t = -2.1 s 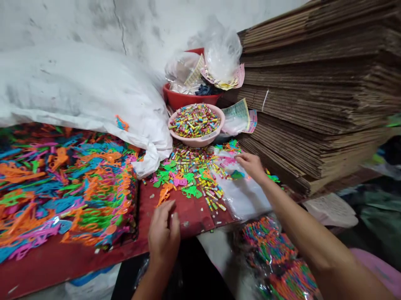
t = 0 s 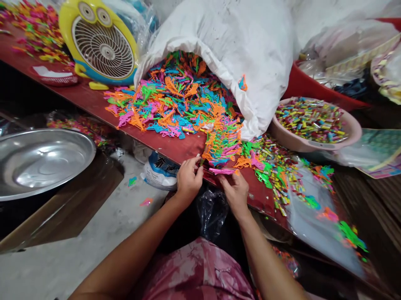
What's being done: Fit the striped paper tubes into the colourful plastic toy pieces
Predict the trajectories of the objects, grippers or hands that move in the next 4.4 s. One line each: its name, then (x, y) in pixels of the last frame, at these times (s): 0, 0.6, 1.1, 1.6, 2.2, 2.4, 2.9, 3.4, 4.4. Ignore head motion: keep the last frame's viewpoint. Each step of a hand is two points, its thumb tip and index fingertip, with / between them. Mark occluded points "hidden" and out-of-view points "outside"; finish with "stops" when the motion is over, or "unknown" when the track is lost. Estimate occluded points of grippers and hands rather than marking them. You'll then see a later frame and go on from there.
pink plastic toy piece: (222, 171) (221, 166) (224, 168) (218, 168) (217, 164) (216, 164) (218, 163) (210, 161) hidden
stacked row of colourful plastic toy pieces: (222, 143) (222, 143) (222, 143) (222, 143) (222, 143) (222, 143) (222, 143) (222, 143) (233, 150)
left hand: (201, 167)/(202, 159) (201, 167)/(202, 160) (200, 168)/(202, 162) (205, 171)/(208, 160) (221, 165)/(218, 161) (219, 165)/(217, 161) (224, 166)/(223, 161) (217, 169)/(215, 155) (213, 186)/(221, 177)
right hand: (222, 175)/(221, 172) (221, 173)/(219, 171) (222, 174)/(221, 173) (219, 173)/(219, 173) (217, 170)/(218, 175) (217, 170)/(218, 173) (217, 170)/(216, 172) (217, 174)/(218, 172) (221, 228)/(221, 237)

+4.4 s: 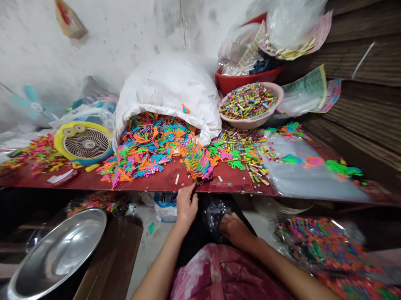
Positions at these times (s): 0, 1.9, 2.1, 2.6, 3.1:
stacked row of colourful plastic toy pieces: (197, 158) (191, 167) stops
left hand: (194, 194)/(196, 184) (176, 176)/(179, 169) (174, 172)/(176, 167) (174, 168)/(175, 166) (175, 167)/(177, 163)
right hand: (220, 225)/(224, 233) (199, 174)/(196, 177) (198, 174)/(193, 175) (201, 173)/(195, 168) (201, 163)/(197, 162)

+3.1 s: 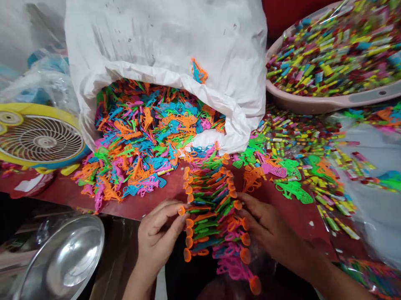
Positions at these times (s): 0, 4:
pink plastic toy piece: (235, 269) (220, 292)
stacked row of colourful plastic toy pieces: (214, 215) (210, 230)
left hand: (185, 215)/(188, 210) outside
right hand: (237, 209)/(225, 193) (62, 200)/(92, 194)

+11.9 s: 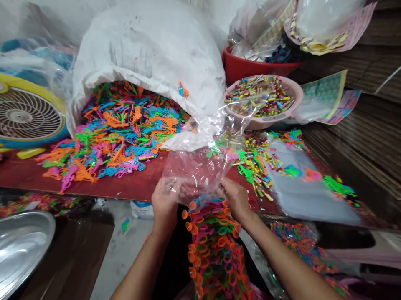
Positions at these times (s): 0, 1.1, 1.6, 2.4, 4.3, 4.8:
stacked row of colourful plastic toy pieces: (216, 248) (212, 253) (218, 256) (209, 253) (209, 175) (205, 172)
clear plastic bag: (200, 163) (205, 178) (204, 182) (197, 230) (207, 180) (205, 178)
left hand: (184, 182)/(178, 178) (185, 220)/(175, 204) (172, 216)/(176, 211) outside (185, 192)/(174, 171) (207, 225)/(221, 218)
right hand: (218, 186)/(219, 192) (225, 213)/(220, 215) (230, 195)/(224, 198) (257, 297)/(245, 296) (240, 217)/(234, 208) (195, 223)/(185, 214)

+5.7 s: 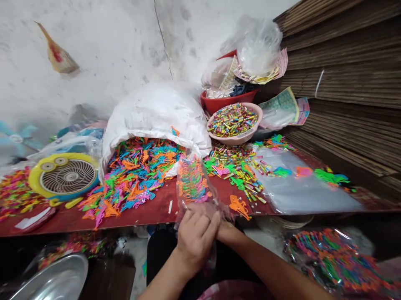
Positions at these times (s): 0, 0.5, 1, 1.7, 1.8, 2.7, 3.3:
clear plastic bag: (197, 190) (196, 192) (196, 196) (196, 202) (196, 203) (198, 215) (197, 223)
left hand: (214, 225)/(222, 214) (181, 220)/(183, 213) (183, 240)/(183, 237) (184, 246)/(182, 245) (185, 246)/(183, 244) (187, 269)/(190, 290) (191, 278)/(193, 297)

